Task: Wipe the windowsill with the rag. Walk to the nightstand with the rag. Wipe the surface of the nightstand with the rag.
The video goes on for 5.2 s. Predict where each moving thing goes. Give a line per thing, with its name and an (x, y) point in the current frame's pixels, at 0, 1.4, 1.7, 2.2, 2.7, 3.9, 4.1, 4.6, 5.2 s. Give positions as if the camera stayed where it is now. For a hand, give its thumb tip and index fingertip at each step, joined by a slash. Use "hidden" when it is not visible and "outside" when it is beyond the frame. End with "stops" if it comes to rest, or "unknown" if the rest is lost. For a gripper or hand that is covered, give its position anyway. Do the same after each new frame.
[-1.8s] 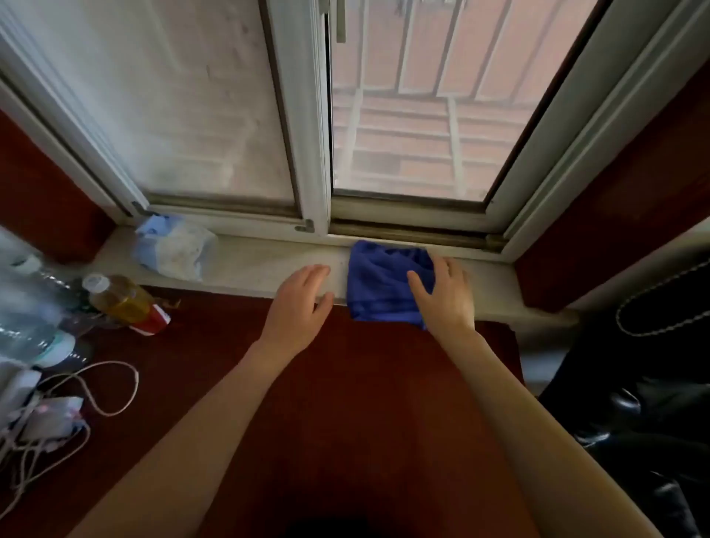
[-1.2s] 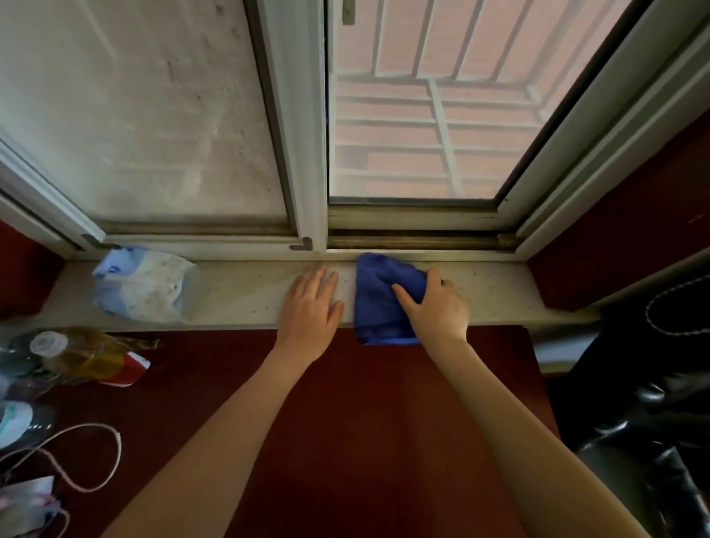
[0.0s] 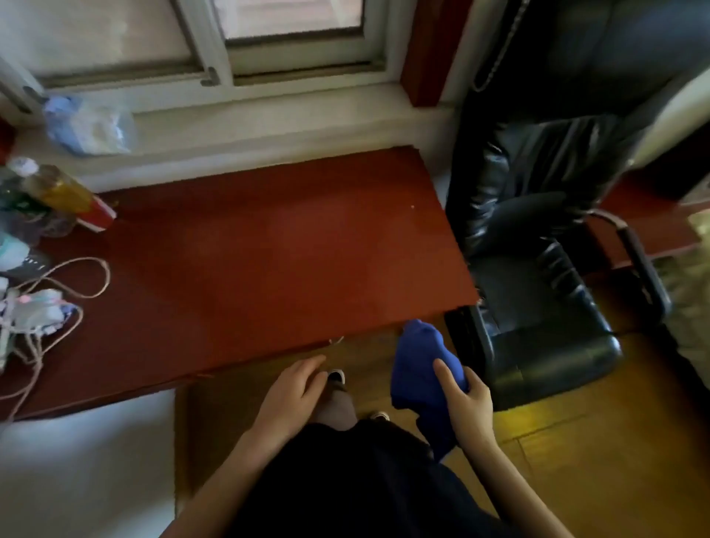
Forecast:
blue cloth rag: (425, 383) outside outside outside outside (708, 195) (664, 210) (654, 208) (653, 207)
left hand: (327, 369)/(326, 351) (624, 510)/(616, 511) (697, 452)/(700, 463) outside outside (667, 201)/(650, 193) (635, 218)/(623, 208) (626, 224)/(616, 214) (627, 223)/(616, 213)
right hand: (434, 363)/(439, 372) outside outside outside outside (698, 194)/(702, 200) (661, 211)/(664, 211) (641, 212)/(638, 205) (638, 210)/(638, 204)

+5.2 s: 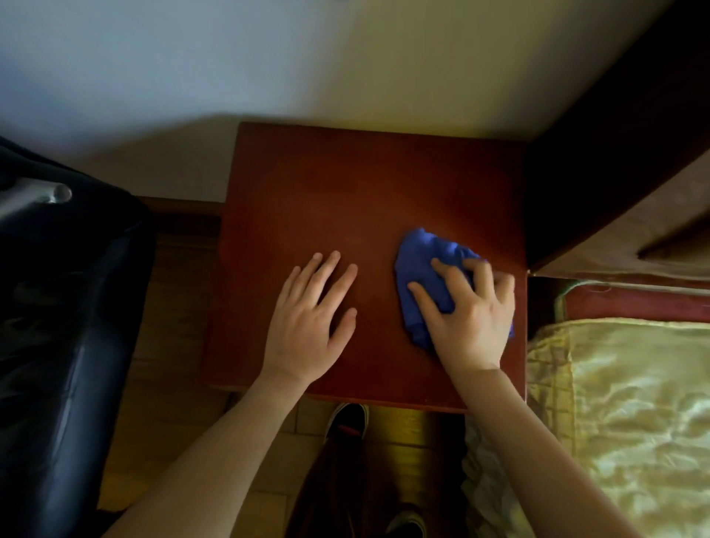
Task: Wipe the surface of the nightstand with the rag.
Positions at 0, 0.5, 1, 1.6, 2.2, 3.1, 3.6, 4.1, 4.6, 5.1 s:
blue cloth rag: (438, 288) (433, 337) (463, 353) (452, 327) (452, 284) (415, 163) (408, 175) (373, 167) (311, 184) (280, 191)
right hand: (420, 278)/(441, 261) (418, 328)/(437, 311) (445, 349)/(468, 337) (437, 321)/(463, 297) (439, 281)/(462, 261) (400, 153)/(424, 153) (393, 166)/(415, 155) (357, 159)/(376, 144) (297, 185)/(307, 161) (268, 193)/(273, 168)

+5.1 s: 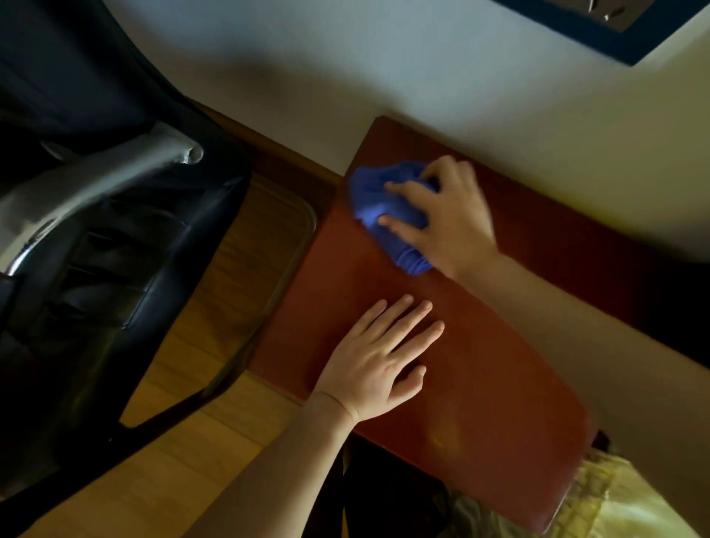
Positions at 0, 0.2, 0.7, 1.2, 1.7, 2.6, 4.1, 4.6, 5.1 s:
blue cloth rag: (396, 211) (464, 186) (530, 285) (499, 389) (560, 420) (504, 454) (404, 367) (347, 376) (353, 356)
left hand: (418, 360)/(434, 318) (420, 361)/(435, 318) (421, 361)/(436, 318) (420, 359)/(436, 318) (420, 356)/(435, 316) (420, 357)/(434, 317) (375, 187)/(370, 141) (372, 187)/(361, 145) (367, 179)/(358, 151)
right hand: (385, 211)/(398, 182) (455, 180)/(476, 166) (519, 276)/(542, 264) (485, 378)/(507, 359) (540, 402)/(565, 389) (490, 441)/(517, 428) (395, 358)/(418, 338) (330, 373)/(348, 343) (338, 347)/(362, 326)

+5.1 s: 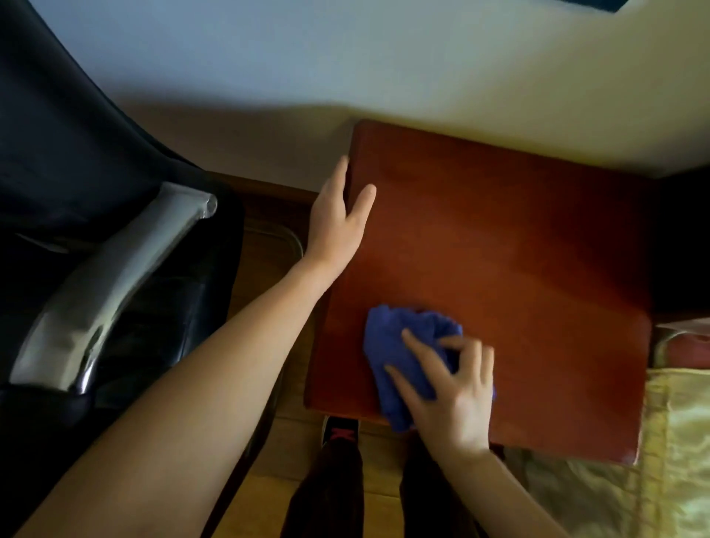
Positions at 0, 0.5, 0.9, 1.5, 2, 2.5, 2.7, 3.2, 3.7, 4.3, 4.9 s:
blue cloth rag: (413, 361) (401, 366) (421, 270) (367, 335) (352, 356) (329, 378) (403, 391) (416, 279) (407, 297) (460, 344) (450, 394)
left hand: (368, 186)/(347, 162) (363, 183)/(356, 193) (363, 182)/(357, 188) (365, 184)/(358, 205) (366, 184)/(362, 200) (364, 187)/(366, 192) (365, 185)/(366, 187) (364, 185)/(367, 193) (364, 189)/(368, 197) (369, 185)/(375, 191) (368, 187)/(368, 189)
right hand: (396, 357)/(410, 328) (386, 365)/(395, 331) (402, 267)/(421, 244) (351, 332)/(364, 301) (334, 357)/(346, 323) (316, 376)/(327, 344) (386, 390)/(394, 357) (401, 274)/(415, 249) (390, 293)/(404, 266) (444, 339)/(455, 310) (432, 399)/(431, 361)

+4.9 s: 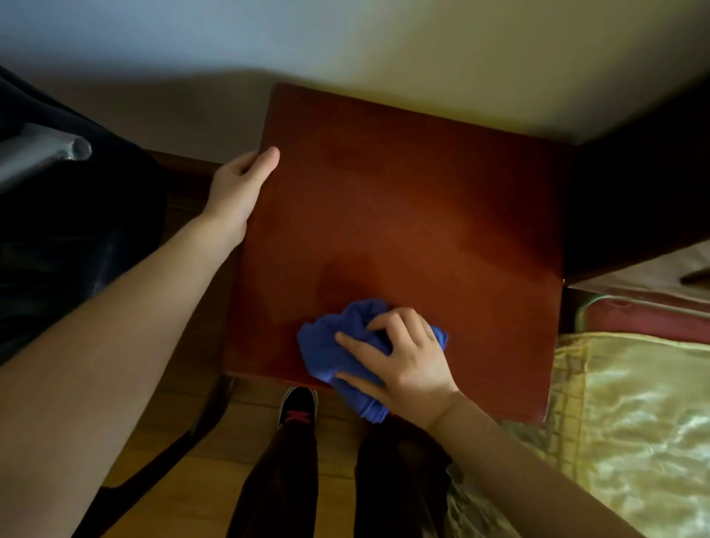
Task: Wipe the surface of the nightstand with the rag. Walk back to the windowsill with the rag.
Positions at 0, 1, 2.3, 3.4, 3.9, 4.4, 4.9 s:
blue cloth rag: (357, 353) (287, 310) hidden hidden hidden hidden hidden
right hand: (339, 358)/(342, 321) (274, 308)/(285, 276) unknown

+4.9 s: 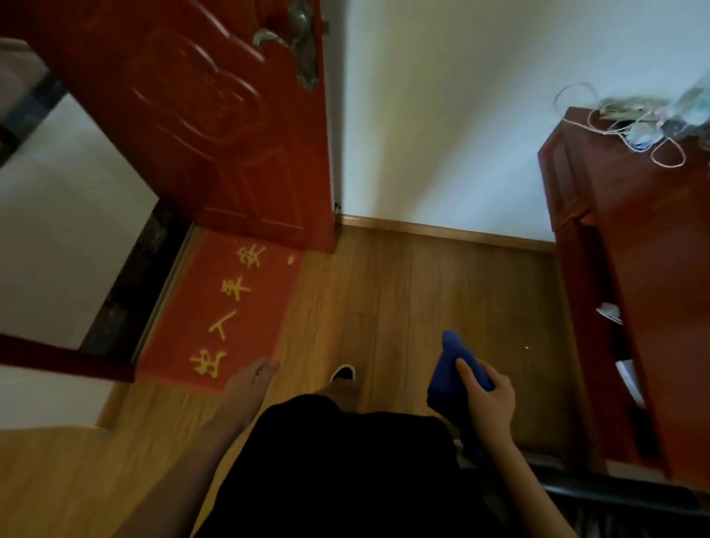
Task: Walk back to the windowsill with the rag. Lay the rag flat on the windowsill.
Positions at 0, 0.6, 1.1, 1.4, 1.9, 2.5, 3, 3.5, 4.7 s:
blue cloth rag: (455, 385) (559, 314) (672, 242) outside outside outside outside outside outside
left hand: (280, 359)/(283, 369) (453, 206)/(456, 217) (624, 150)/(615, 166) outside outside outside outside outside outside
right hand: (459, 361)/(458, 365) (577, 299)/(573, 300) (692, 230)/(697, 238) outside outside outside outside outside outside

